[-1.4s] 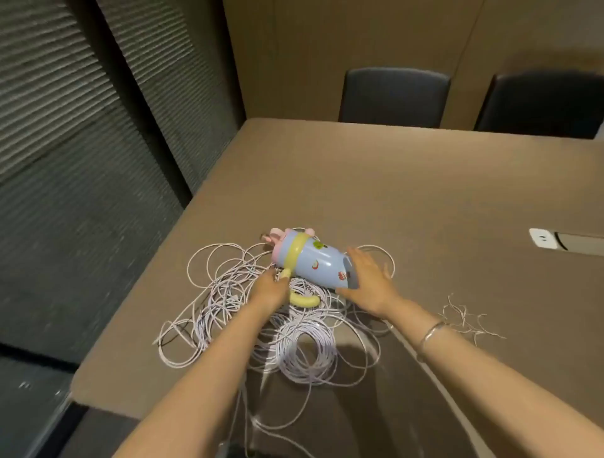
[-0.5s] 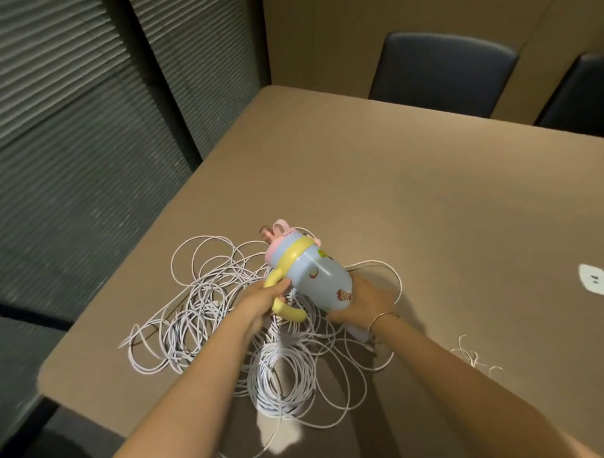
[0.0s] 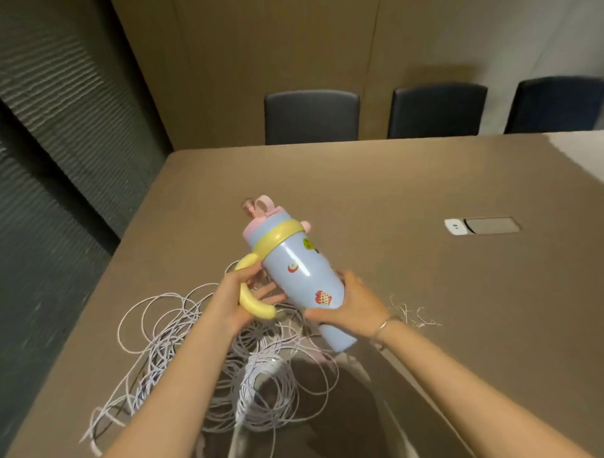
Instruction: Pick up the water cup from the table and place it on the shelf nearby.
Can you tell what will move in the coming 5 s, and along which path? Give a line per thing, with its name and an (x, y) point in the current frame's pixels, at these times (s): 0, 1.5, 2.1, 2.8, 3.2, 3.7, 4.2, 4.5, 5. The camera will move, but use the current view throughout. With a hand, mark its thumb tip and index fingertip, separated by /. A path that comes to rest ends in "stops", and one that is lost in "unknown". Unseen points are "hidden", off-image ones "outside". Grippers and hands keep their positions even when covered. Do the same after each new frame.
blue water cup with pink lid and yellow handle: (297, 272) hidden hidden hidden outside outside outside outside outside

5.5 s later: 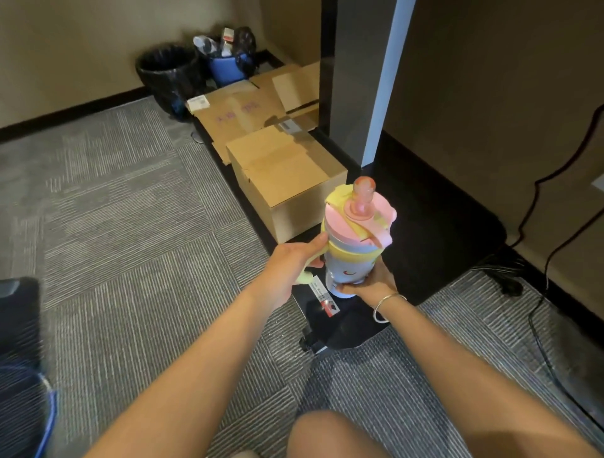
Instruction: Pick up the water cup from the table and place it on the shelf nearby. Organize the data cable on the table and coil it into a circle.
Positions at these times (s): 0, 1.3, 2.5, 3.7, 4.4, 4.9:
blue water cup with pink lid and yellow handle: (354, 246) (308, 24) hidden hidden hidden hidden
right hand: (333, 285)/(356, 255) outside unknown

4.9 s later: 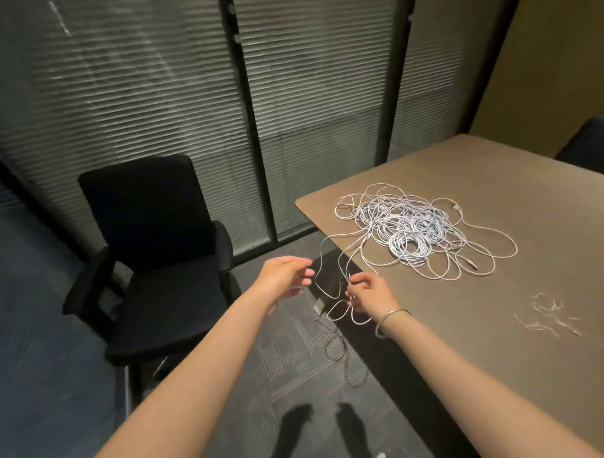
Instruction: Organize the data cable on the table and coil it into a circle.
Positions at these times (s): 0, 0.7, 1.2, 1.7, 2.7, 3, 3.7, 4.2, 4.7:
long white data cable: (406, 229) (406, 229) (400, 229) (400, 227) (400, 227) (397, 224) (398, 221) (395, 215) (400, 220)
left hand: (307, 264)/(313, 264) (335, 219)/(338, 221) (334, 238)/(338, 240) (339, 243)/(342, 240) (339, 205)/(346, 207) (339, 214)/(343, 219) (376, 151)/(377, 161) (392, 96)/(397, 110) (383, 131)/(381, 150)
right hand: (352, 292)/(350, 284) (356, 248)/(358, 243) (355, 258)/(355, 259) (341, 251)/(349, 249) (362, 277)/(372, 280) (348, 249)/(347, 242) (326, 239)/(343, 231) (425, 192)/(413, 189) (452, 144)/(435, 149)

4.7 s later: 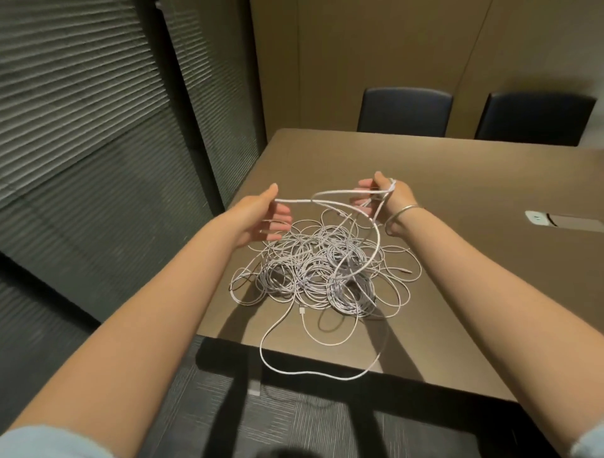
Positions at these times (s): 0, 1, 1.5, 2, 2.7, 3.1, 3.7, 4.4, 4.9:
long white data cable: (319, 264) (306, 261) (304, 256) (313, 252) (296, 243) (303, 237) (313, 248) stops
left hand: (278, 187)/(290, 214) (271, 316)/(269, 322) (274, 179)/(277, 183) (273, 216)/(272, 222) (300, 164)/(296, 178) (247, 58)/(252, 73) (265, 176)/(261, 187) (287, 160)/(295, 164) (265, 191)/(264, 197)
right hand: (375, 176)/(361, 189) (350, 211)/(343, 215) (350, 235)/(347, 230) (330, 287)/(330, 293) (295, 198)/(296, 196) (332, 194)/(335, 198) (344, 142)/(336, 148) (299, 196)/(295, 206) (311, 202)/(302, 197)

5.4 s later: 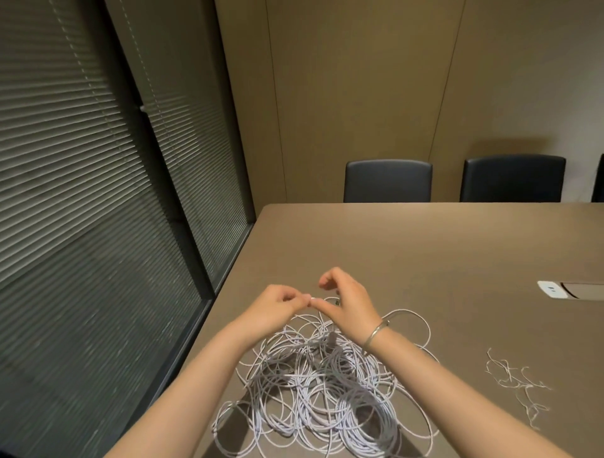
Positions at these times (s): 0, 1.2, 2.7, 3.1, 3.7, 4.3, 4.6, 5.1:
long white data cable: (319, 378) (311, 361) (260, 287) (257, 293) (292, 290) (292, 254) (269, 236) (226, 239)
left hand: (311, 294)/(315, 303) (240, 232)/(255, 238) (243, 252)/(245, 271) (253, 248)/(269, 281) (299, 249)/(304, 265) (282, 224)/(283, 231) (250, 202)/(250, 208) (202, 202)/(202, 208)
right hand: (307, 299)/(320, 286) (356, 328)/(372, 340) (288, 259)/(278, 270) (277, 264)/(273, 281) (298, 241)/(306, 261) (303, 268)/(302, 277) (291, 336)/(302, 343) (350, 262)/(354, 268)

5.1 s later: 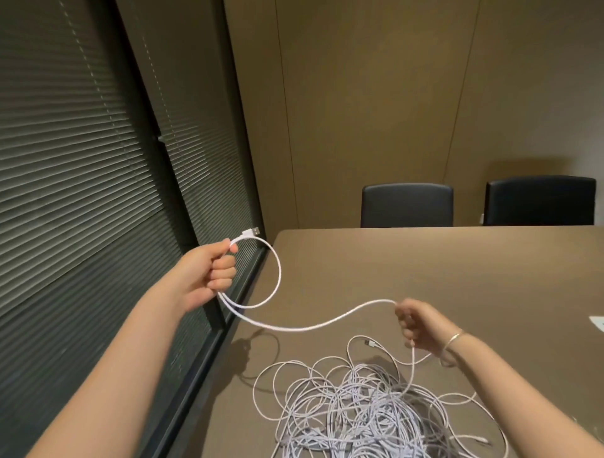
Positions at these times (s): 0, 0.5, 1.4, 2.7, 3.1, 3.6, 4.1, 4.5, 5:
long white data cable: (257, 283) (301, 285) (321, 273) (259, 260) (303, 270) (324, 272) (317, 282) (320, 298) (318, 290)
left hand: (231, 242)/(232, 250) (298, 253)/(302, 264) (286, 237)/(297, 260) (228, 230)/(231, 244) (285, 245)/(287, 265) (302, 238)/(296, 263) (296, 240)/(277, 267) (308, 247)/(293, 269) (323, 265)/(310, 269)
right hand: (393, 306)/(400, 314) (318, 273)/(323, 283) (333, 282)/(328, 285) (398, 288)/(389, 296) (307, 281)/(304, 269) (292, 309)/(289, 295) (350, 249)/(349, 243) (334, 261)/(333, 263) (341, 262)/(344, 267)

